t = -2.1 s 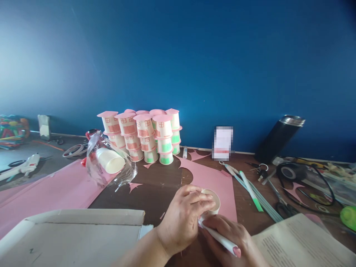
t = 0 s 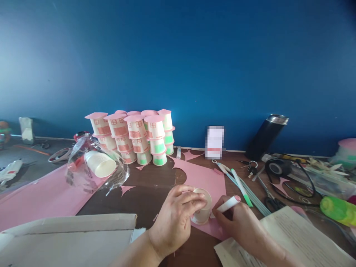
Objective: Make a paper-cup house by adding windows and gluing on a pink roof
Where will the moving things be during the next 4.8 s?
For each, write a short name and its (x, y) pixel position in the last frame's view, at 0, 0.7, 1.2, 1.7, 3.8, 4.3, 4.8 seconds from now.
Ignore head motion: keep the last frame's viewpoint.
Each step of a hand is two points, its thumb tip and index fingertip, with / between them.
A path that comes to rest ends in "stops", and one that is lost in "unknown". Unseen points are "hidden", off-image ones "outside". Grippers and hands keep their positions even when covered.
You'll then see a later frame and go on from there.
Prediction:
white marker with pink end: (228, 205) (227, 202) (226, 198) hidden hidden (219, 184) (214, 180)
right hand: (218, 208)/(222, 217) (217, 204)/(220, 214) (216, 200)/(218, 210) unknown

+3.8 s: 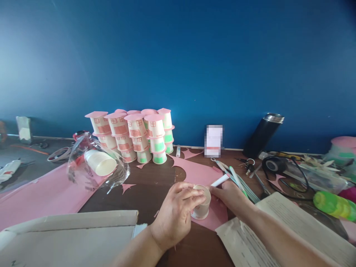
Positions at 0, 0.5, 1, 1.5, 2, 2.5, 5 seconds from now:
white marker with pink end: hidden (218, 181) (213, 177) (207, 173) (203, 173) (194, 174) hidden

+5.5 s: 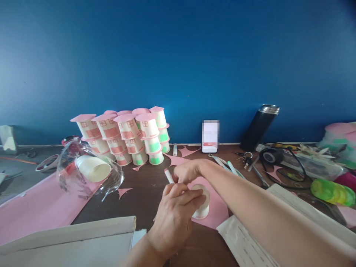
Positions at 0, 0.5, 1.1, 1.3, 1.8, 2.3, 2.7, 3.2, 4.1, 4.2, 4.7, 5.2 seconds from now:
white paper cup with red drawings: (201, 203) (202, 203) (204, 196) (205, 199) (223, 186) (206, 204) (163, 175) (156, 175) stops
white marker with pink end: (170, 177) (227, 171) (220, 194) (213, 193) (246, 184) (222, 204) (228, 190) (228, 190) (231, 192) (233, 191) (282, 177) (285, 175)
left hand: (191, 202)/(209, 197) (190, 203)/(209, 197) (181, 200)/(202, 190) (184, 200)/(204, 192) (177, 194)/(186, 175) (202, 214)/(197, 181) (168, 177)/(150, 161) (160, 176)/(143, 163) (122, 161)/(120, 153) (132, 161)/(131, 154) (202, 187)/(212, 180) (245, 239)/(233, 218)
right hand: (167, 177)/(167, 175) (215, 164)/(210, 161) (201, 207)/(211, 180) (197, 206)/(205, 179) (229, 182)/(237, 166) (201, 217)/(212, 183) (216, 190)/(219, 174) (218, 187)/(218, 174) (222, 185)/(215, 178) (224, 186)/(218, 176) (278, 165)/(267, 161) (277, 163)/(269, 160)

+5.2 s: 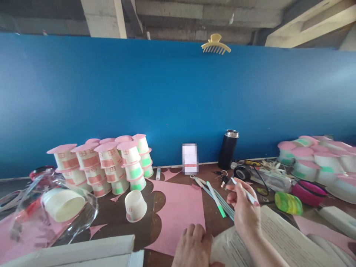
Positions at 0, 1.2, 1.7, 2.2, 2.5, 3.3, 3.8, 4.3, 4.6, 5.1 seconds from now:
white marker with pink end: (245, 192) (219, 203) (212, 211) (209, 213) (213, 212) (206, 216) (206, 214) (198, 199) (197, 200) (226, 183)
small red marker cap: hidden (188, 206) (186, 208) (187, 211) (187, 210) (188, 213) (189, 211) (183, 207) (182, 206) (216, 177)
left hand: (222, 266)/(212, 244) (186, 207)/(190, 208) (183, 210)/(188, 209) (186, 212)/(188, 213) (184, 211)/(188, 212) (181, 212)/(186, 215) (185, 212)/(188, 213) (182, 208)/(184, 206) (180, 209)/(184, 202) (177, 209)/(183, 195)
right hand: (237, 181)/(234, 179) (214, 197)/(207, 197) (205, 205)/(205, 215) (202, 206)/(199, 213) (205, 203)/(206, 215) (197, 217)/(189, 211) (194, 207)/(186, 205) (209, 199)/(207, 188) (205, 198)/(204, 192) (236, 182)/(235, 183)

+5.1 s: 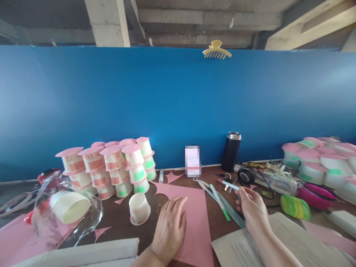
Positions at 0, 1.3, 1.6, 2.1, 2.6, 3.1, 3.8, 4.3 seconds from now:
black-handled scissors: hidden (257, 185) (233, 185) (222, 192) (219, 192) stops
pink paper sheet with scalloped cut edge: (192, 221) (192, 221) (192, 221) (192, 221) (192, 221) (200, 216) (205, 214) (207, 215)
left hand: (181, 212)/(187, 198) (180, 215)/(190, 207) (181, 214)/(190, 207) (164, 199)/(169, 196) (156, 249)/(160, 239) (168, 229)/(167, 229) (183, 224)/(173, 231) (185, 220)/(177, 222)
right hand: (240, 184)/(239, 186) (255, 181)/(257, 179) (235, 184)/(232, 180) (222, 191)/(217, 190) (219, 192)/(215, 191) (220, 191)/(214, 187) (219, 193)/(213, 188) (218, 194)/(210, 194)

